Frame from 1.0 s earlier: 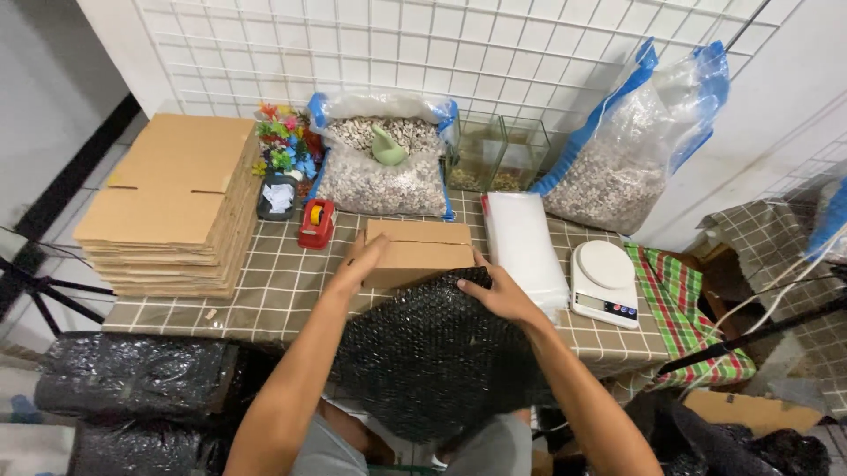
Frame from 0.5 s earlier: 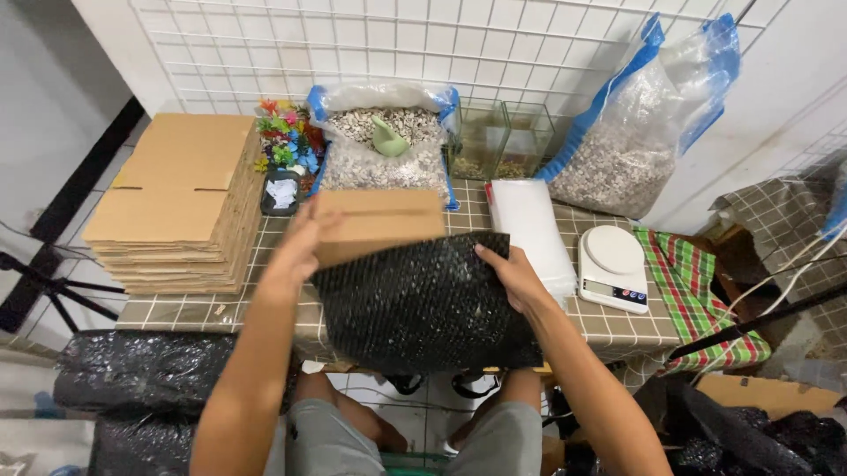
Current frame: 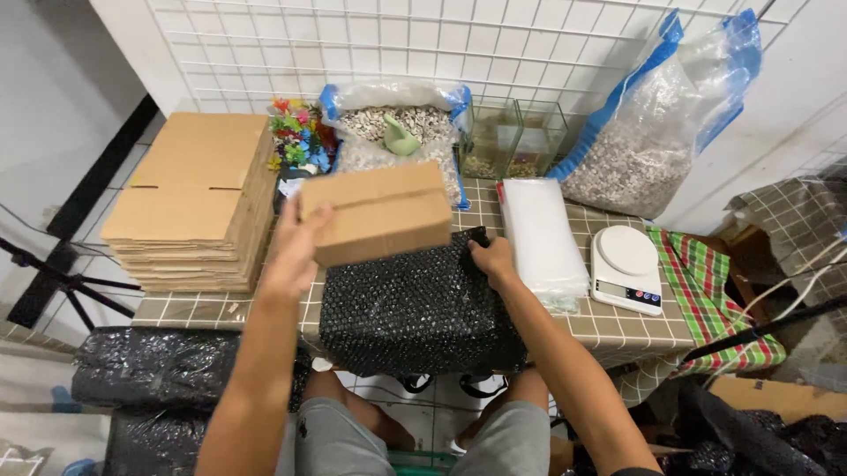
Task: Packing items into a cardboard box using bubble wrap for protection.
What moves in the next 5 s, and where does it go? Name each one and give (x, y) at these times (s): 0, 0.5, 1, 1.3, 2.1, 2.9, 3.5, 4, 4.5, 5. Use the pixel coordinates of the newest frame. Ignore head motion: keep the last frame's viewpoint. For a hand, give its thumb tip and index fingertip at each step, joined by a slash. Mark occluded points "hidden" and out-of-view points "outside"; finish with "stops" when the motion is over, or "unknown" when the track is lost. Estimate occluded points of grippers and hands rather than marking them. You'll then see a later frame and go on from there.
small brown cardboard box: (376, 212) (412, 258) (414, 257) (417, 255) (410, 249) (418, 264) (420, 249) (420, 252) (419, 244) (424, 238)
black bubble wrap sheet: (417, 304) (426, 311) (426, 311) (426, 311) (426, 311) (420, 310) (417, 299) (421, 306) (409, 274) (417, 257)
left hand: (339, 202)/(305, 187) (377, 240)/(353, 231) (383, 304)/(356, 243) (380, 300)/(358, 246) (377, 296)/(360, 224) (366, 311)/(365, 221) (376, 355)/(368, 359) (410, 358)/(413, 359) (406, 257)/(413, 266) (406, 253)/(399, 215)
right hand: (470, 241)/(479, 247) (463, 224)/(457, 201) (458, 268)/(449, 224) (463, 289)/(452, 225) (409, 236)/(415, 213) (414, 280)/(406, 243) (415, 285)/(419, 218) (410, 286)/(420, 211) (405, 240)/(421, 224) (434, 256)/(428, 232)

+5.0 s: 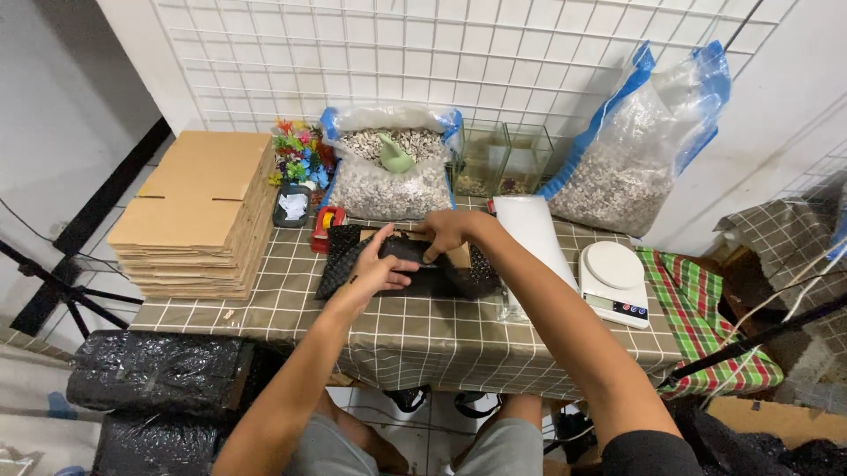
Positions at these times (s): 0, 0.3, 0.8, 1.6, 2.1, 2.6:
small brown cardboard box: (414, 249) (417, 245) (421, 245) (431, 241) (414, 243) (413, 240)
left hand: (395, 262)/(390, 226) (362, 253)/(360, 219) (418, 243)/(417, 208) (409, 232)/(410, 229) (413, 242)/(410, 224) (415, 240)/(413, 229)
right hand: (423, 266)/(419, 244) (436, 256)/(432, 244) (434, 258)/(424, 243) (482, 254)/(490, 256) (414, 238)/(416, 220) (426, 232)/(420, 227)

